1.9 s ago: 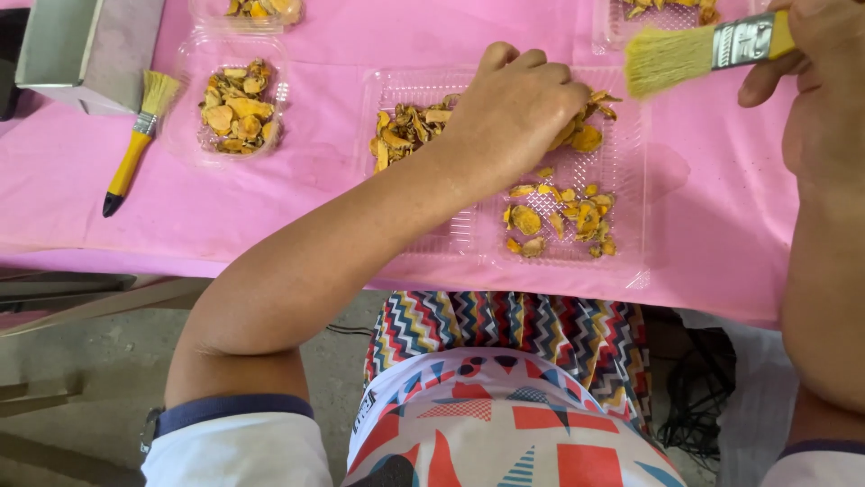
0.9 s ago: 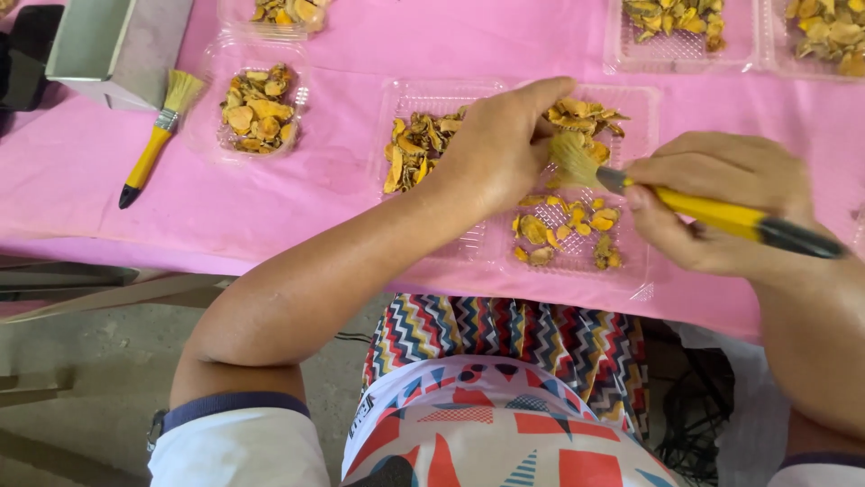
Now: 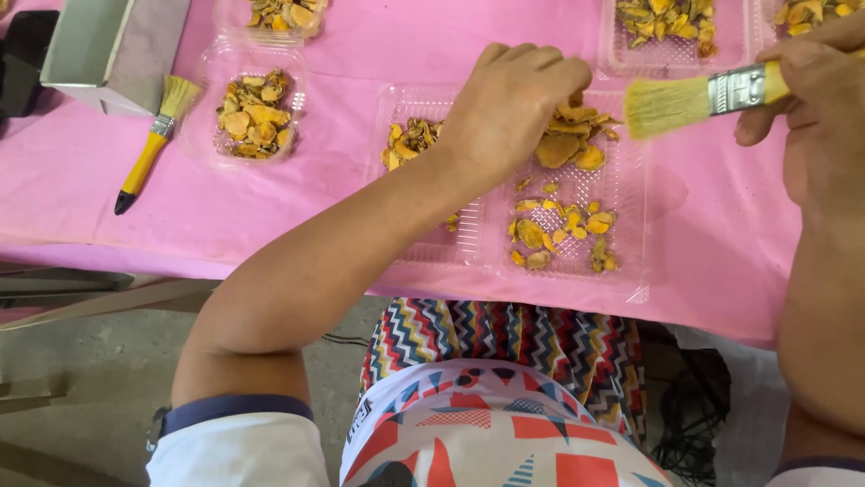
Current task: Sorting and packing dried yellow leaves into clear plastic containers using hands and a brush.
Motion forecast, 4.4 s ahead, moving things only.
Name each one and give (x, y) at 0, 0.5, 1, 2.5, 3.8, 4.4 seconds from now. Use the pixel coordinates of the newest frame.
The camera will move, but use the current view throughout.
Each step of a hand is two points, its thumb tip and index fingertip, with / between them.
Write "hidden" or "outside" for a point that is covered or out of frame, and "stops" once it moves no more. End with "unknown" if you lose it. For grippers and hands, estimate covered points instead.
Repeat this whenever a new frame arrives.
yellow-handled paintbrush: (773, 82) (769, 78) (761, 81) (771, 80) (724, 133) (754, 117)
left hand: (553, 89)/(580, 82) (524, 130)/(531, 141) (509, 220)/(521, 210) (552, 120)/(555, 136) (560, 134)/(561, 124) (569, 225)/(573, 211)
right hand: (785, 54)/(763, 57) (790, 52)/(771, 52) (781, 55)/(761, 54) (798, 48)/(776, 48) (685, 135)/(671, 145) (721, 93)/(716, 88)

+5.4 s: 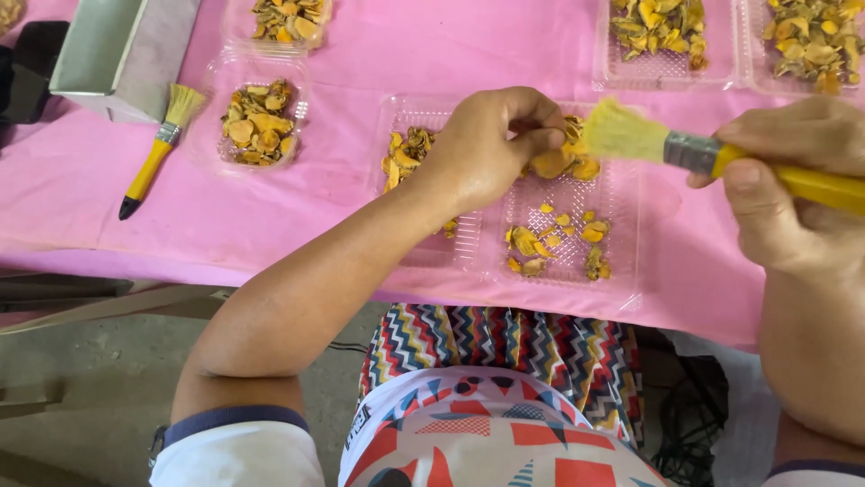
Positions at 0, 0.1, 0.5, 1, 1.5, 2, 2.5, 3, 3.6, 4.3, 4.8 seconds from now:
yellow-handled paintbrush: (737, 164) (715, 181) (747, 132) (769, 88) (751, 93) (749, 96) (721, 171) (743, 118) (743, 119) (726, 149) (756, 99)
left hand: (553, 138)/(560, 141) (564, 149)/(574, 146) (573, 140)/(566, 149) (533, 145)/(535, 151) (574, 224)/(581, 242) (542, 210)/(561, 235) (563, 144)/(556, 171) (558, 133)/(557, 133) (588, 242)/(577, 247) (562, 134)/(560, 137) (575, 114)/(559, 112)
right hand: (724, 171)/(705, 149) (698, 166)/(684, 141) (741, 117)/(723, 115) (789, 66)/(764, 72) (769, 67)/(754, 69) (764, 67)/(747, 73) (707, 170)/(689, 152) (756, 91)/(736, 92) (747, 96)/(736, 90) (671, 146)/(664, 152) (778, 71)/(763, 77)

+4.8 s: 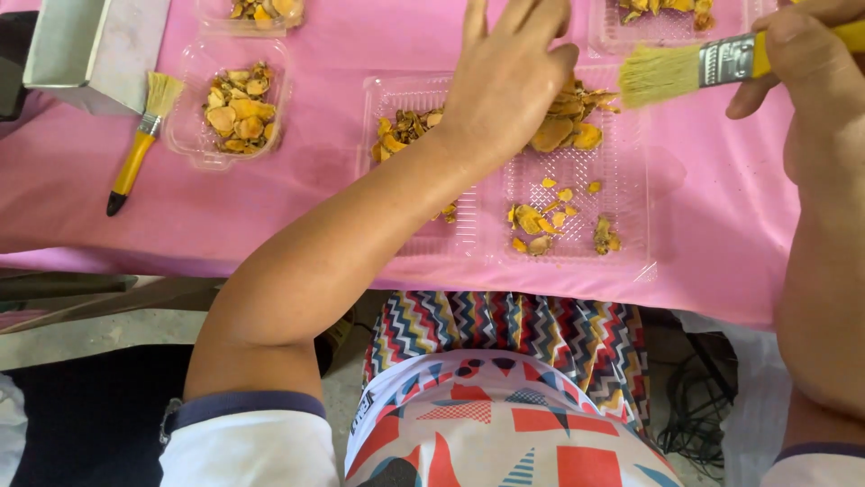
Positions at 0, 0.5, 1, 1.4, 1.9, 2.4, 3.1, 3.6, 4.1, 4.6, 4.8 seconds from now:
yellow-handled paintbrush: (765, 54) (722, 67) (666, 79) (630, 85) (636, 79) (635, 75) (644, 74) (646, 69) (708, 164) (712, 99) (742, 160)
open clear clamshell container of dried slices: (499, 169) (499, 169) (503, 181) (501, 188) (499, 161) (498, 148) (499, 154) (504, 158) stops
broad dried yellow slice: hidden hidden hidden hidden hidden hidden hidden hidden (549, 108) (582, 101) (578, 76)
small dried yellow slice: (569, 81) (590, 95) (590, 95) (590, 95) (590, 95) (590, 95) (590, 95) (590, 95) hidden hidden hidden
left hand: (569, 81)/(552, 80) (543, 202)/(549, 196) (557, 238)/(594, 209) (556, 249)/(562, 253) (551, 272)/(547, 283) (506, 259)/(508, 262) (536, 260)/(522, 225) (516, 224)/(512, 240) (545, 105)/(545, 117) (569, 94)/(577, 90) (584, 73)/(584, 76)
right hand: (789, 20)/(773, 28) (671, 54)/(681, 52) (630, 74)/(629, 42) (609, 87)/(628, 57) (590, 101)/(594, 70) (615, 85)/(651, 106) (624, 107)/(612, 90) (621, 96)/(608, 82) (683, 142)/(646, 140) (748, 49)/(719, 55) (677, 141)/(650, 152)

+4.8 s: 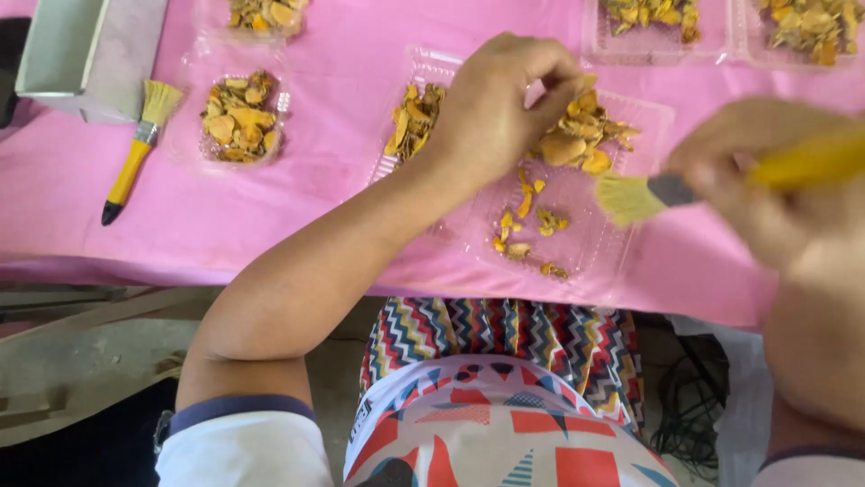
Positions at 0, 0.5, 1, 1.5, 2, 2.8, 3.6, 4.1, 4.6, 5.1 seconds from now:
yellow-handled paintbrush: (737, 176) (612, 291) (619, 286) (619, 283) (636, 283) (662, 285) (727, 278) (669, 314) (609, 310) (618, 294)
left hand: (586, 91)/(586, 94) (574, 150)/(552, 150) (528, 245)/(536, 239) (555, 245)/(545, 258) (569, 253)/(557, 263) (550, 253)/(546, 257) (595, 213)/(597, 160) (558, 173)/(588, 108) (544, 113)/(549, 117) (572, 153)/(572, 112)
right hand: (676, 157)/(650, 167) (599, 291)/(568, 263) (605, 276)/(577, 257) (616, 272)/(578, 253) (635, 275)/(593, 260) (655, 273)/(621, 258) (737, 282)/(720, 237) (641, 289)/(650, 268) (613, 303)/(584, 286) (620, 295)/(590, 273)

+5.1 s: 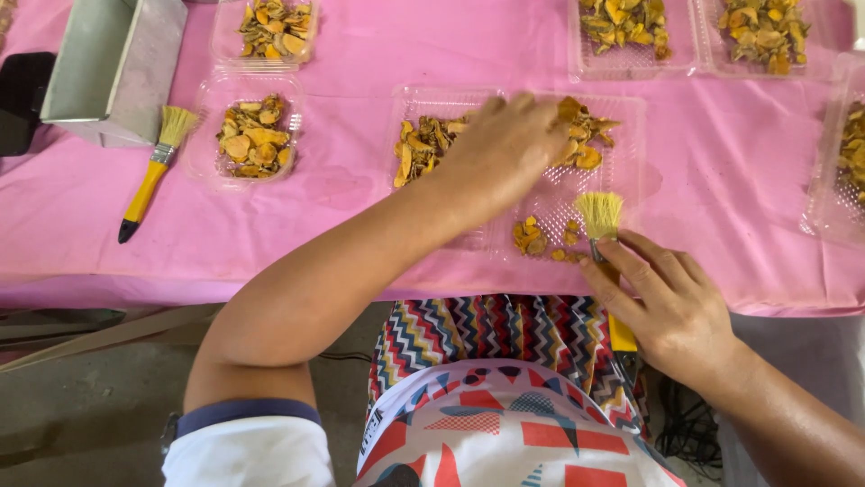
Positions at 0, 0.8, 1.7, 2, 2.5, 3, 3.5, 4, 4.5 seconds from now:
yellow-handled paintbrush: (612, 280) (613, 277) (628, 276) (694, 276) (699, 253) (692, 257) (730, 220) (724, 180) (710, 212)
small dried yellow slice: hidden hidden hidden hidden (580, 201) (574, 177) (576, 162) (584, 162) (564, 143)
left hand: (560, 156)/(557, 119) (549, 248)/(551, 262) (560, 229)/(568, 245) (575, 216)/(573, 233) (565, 201)/(580, 207) (572, 189)/(572, 171) (572, 172)/(574, 156) (579, 170)/(578, 150) (563, 158)/(561, 137)
right hand: (614, 281)/(586, 263) (625, 271)/(586, 252) (641, 270)/(606, 255) (651, 281)/(644, 248) (682, 239)/(670, 213) (650, 240)/(643, 231) (702, 216)/(690, 190) (761, 174)/(744, 139) (685, 198)/(684, 180)

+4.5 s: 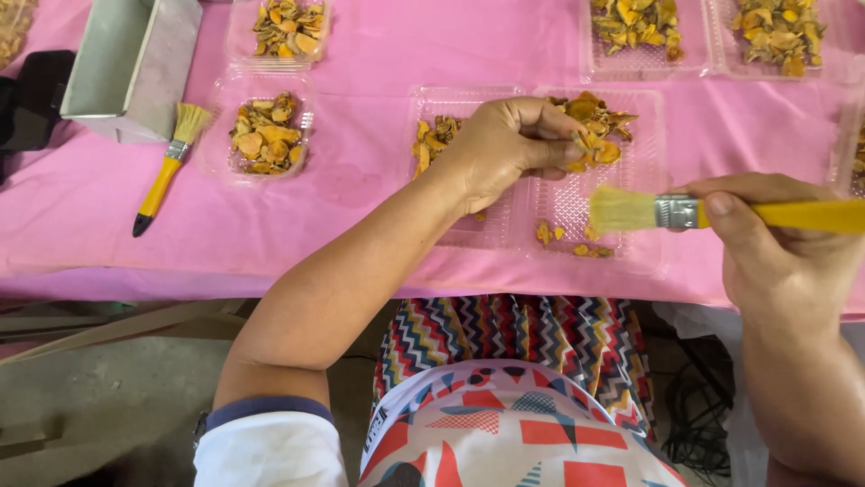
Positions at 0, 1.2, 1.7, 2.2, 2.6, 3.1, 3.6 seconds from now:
yellow-handled paintbrush: (730, 212) (775, 238) (772, 243) (772, 250) (772, 255) (812, 235) (720, 235)
left hand: (578, 156)/(577, 135) (580, 145)/(566, 129) (574, 108)/(567, 117) (568, 237)/(579, 212) (557, 220)/(574, 228) (595, 214)/(622, 162) (590, 199)/(607, 128)
right hand: (703, 198)/(702, 179) (763, 213)/(767, 196) (758, 218)/(764, 204) (761, 223)/(768, 204) (755, 230)/(760, 215) (825, 228)/(782, 198) (722, 204)/(714, 186)

